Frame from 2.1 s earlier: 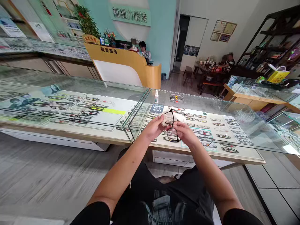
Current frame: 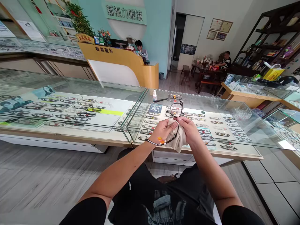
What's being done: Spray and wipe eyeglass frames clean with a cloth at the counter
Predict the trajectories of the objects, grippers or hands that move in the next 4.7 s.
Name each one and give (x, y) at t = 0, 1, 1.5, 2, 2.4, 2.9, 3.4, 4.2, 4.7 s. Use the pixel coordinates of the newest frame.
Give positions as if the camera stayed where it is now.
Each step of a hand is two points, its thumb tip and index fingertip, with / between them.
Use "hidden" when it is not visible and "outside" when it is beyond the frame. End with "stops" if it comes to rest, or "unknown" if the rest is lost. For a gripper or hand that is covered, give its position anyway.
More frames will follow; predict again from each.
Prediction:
black-framed eyeglasses: (177, 119) (177, 120) (179, 122) (174, 127) (174, 128) (176, 126) (174, 129) (174, 126) (171, 129)
beige cleaning cloth: (177, 137) (177, 137) (169, 129) (170, 121) (169, 125) (170, 127) (168, 131) (168, 127) (170, 122)
left hand: (181, 126)/(176, 126) (176, 125)/(176, 127) (165, 119)/(168, 119) (171, 119)/(172, 123) (176, 125)/(173, 125) (173, 120)/(172, 120) (172, 117)/(168, 124) (171, 116)/(169, 121) (171, 117)/(169, 120)
right hand: (177, 118)/(176, 119) (179, 119)/(177, 121) (182, 120)/(180, 123) (175, 125)/(174, 130) (176, 126)/(174, 130) (178, 124)/(176, 128) (175, 126)/(173, 131) (175, 125)/(174, 129) (172, 127)/(170, 131)

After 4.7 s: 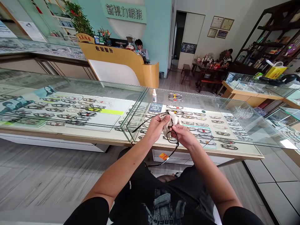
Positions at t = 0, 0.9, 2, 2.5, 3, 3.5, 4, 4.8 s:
black-framed eyeglasses: (171, 128) (166, 133) (177, 119) (176, 121) (173, 122) (174, 119) (174, 119) (177, 120)
beige cleaning cloth: (170, 121) (171, 130) (168, 138) (169, 138) (171, 134) (169, 137) (171, 136) (171, 135)
left hand: (170, 116)/(169, 119) (173, 120)/(170, 124) (168, 129)/(164, 137) (168, 133)/(168, 139) (170, 126)/(170, 133) (177, 130)/(173, 130) (174, 123)/(173, 128) (175, 124)/(173, 128)
right hand: (172, 126)/(169, 130) (171, 134)/(166, 133) (177, 119)/(180, 123) (176, 121)/(178, 124) (172, 122)/(174, 125) (174, 120)/(175, 124) (174, 120)/(175, 125) (178, 120)/(179, 125)

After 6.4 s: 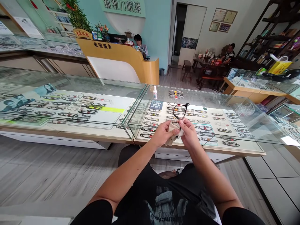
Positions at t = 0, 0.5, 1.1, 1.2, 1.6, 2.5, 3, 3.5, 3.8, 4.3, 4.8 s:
black-framed eyeglasses: (179, 119) (181, 118) (190, 114) (190, 114) (188, 117) (183, 135) (182, 131) (205, 48) hidden hidden hidden
beige cleaning cloth: (173, 133) (174, 132) (151, 106) (147, 104) (144, 110) stops
left hand: (181, 133)/(177, 128) (177, 122)/(176, 128) (148, 97)/(150, 99) (146, 96)/(147, 97) (154, 116)/(155, 114) (173, 141)/(176, 119) (172, 138)/(172, 118) (182, 81)/(168, 17) unknown
right hand: (180, 121)/(180, 125) (183, 118)/(182, 122) (193, 113)/(192, 116) (193, 114)/(191, 117) (192, 117)/(191, 120) (182, 133)/(186, 137) (183, 127)/(183, 131) (212, 83)/(251, 33) unknown

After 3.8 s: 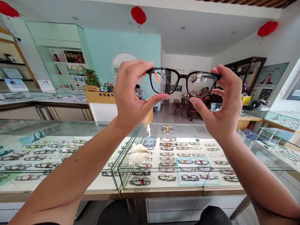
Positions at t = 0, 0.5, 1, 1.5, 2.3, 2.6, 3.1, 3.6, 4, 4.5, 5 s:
black-framed eyeglasses: (183, 81) (195, 63) (197, 65) (196, 70) (182, 95) (171, 111) (167, 121) (167, 124) (168, 125) stops
left hand: (172, 107)/(156, 66) (179, 94)/(155, 39) (176, 106)/(155, 45) (181, 108)/(156, 45) (175, 110)/(159, 78) (168, 120)/(160, 104) (165, 129)/(159, 122) (166, 133)/(159, 127) (168, 135)/(162, 129) (164, 129)/(167, 133) (165, 132)/(171, 137)
right hand: (194, 101)/(217, 65) (204, 89)/(237, 44) (204, 92)/(241, 43) (203, 93)/(232, 51) (191, 109)/(213, 82) (179, 119)/(189, 105) (172, 129)/(177, 122) (172, 132)/(176, 124) (174, 132)/(177, 125) (173, 132)/(173, 127) (172, 133)/(170, 131)

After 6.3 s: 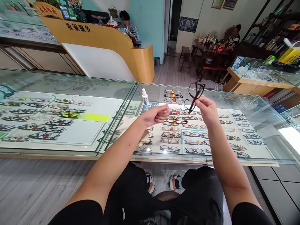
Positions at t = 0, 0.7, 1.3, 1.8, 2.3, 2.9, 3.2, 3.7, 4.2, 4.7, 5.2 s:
black-framed eyeglasses: (195, 97) (169, 105) (172, 107) stops
clear-framed eyeglasses: (173, 100) (173, 100) (173, 100) (170, 97) (171, 104) (168, 105) (171, 104) (172, 103) (172, 104) (168, 111) (169, 108)
left hand: (169, 105)/(164, 114) (163, 104)/(153, 106) (163, 103)/(153, 106) (161, 100)/(153, 105) (168, 105)/(165, 109) (168, 107)/(166, 111) (170, 108)/(170, 112) (170, 106)/(168, 112) (171, 108)/(169, 111) (169, 106)/(166, 106) (169, 106)/(165, 106)
right hand: (193, 102)/(193, 101) (176, 105)/(175, 105) (176, 99)/(174, 99) (177, 99)/(175, 99) (177, 103)/(177, 101) (178, 102)/(178, 104) (174, 104)/(174, 107) (175, 104)/(173, 106) (174, 105)/(175, 110) (170, 110)/(169, 113) (171, 109)/(170, 111)

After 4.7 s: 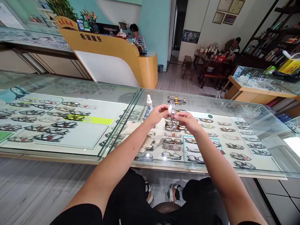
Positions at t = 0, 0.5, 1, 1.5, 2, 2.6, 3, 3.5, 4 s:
clear-framed eyeglasses: (172, 116) (173, 114) (176, 116) (181, 114) (179, 111) (195, 101) (197, 100) (194, 102) (184, 108)
left hand: (173, 112)/(170, 112) (173, 112)/(169, 111) (168, 108)/(168, 107) (165, 106)/(164, 103) (176, 112)/(172, 114) (164, 104)/(162, 105) (154, 103)/(147, 97) (155, 105)/(152, 103) (151, 92)/(158, 108)
right hand: (174, 116)/(173, 119) (175, 115)/(174, 117) (179, 114)/(178, 117) (184, 111)/(182, 114) (181, 110)/(179, 113) (195, 102)/(192, 103) (197, 104)/(197, 106) (193, 106)/(193, 107) (184, 109)/(186, 112)

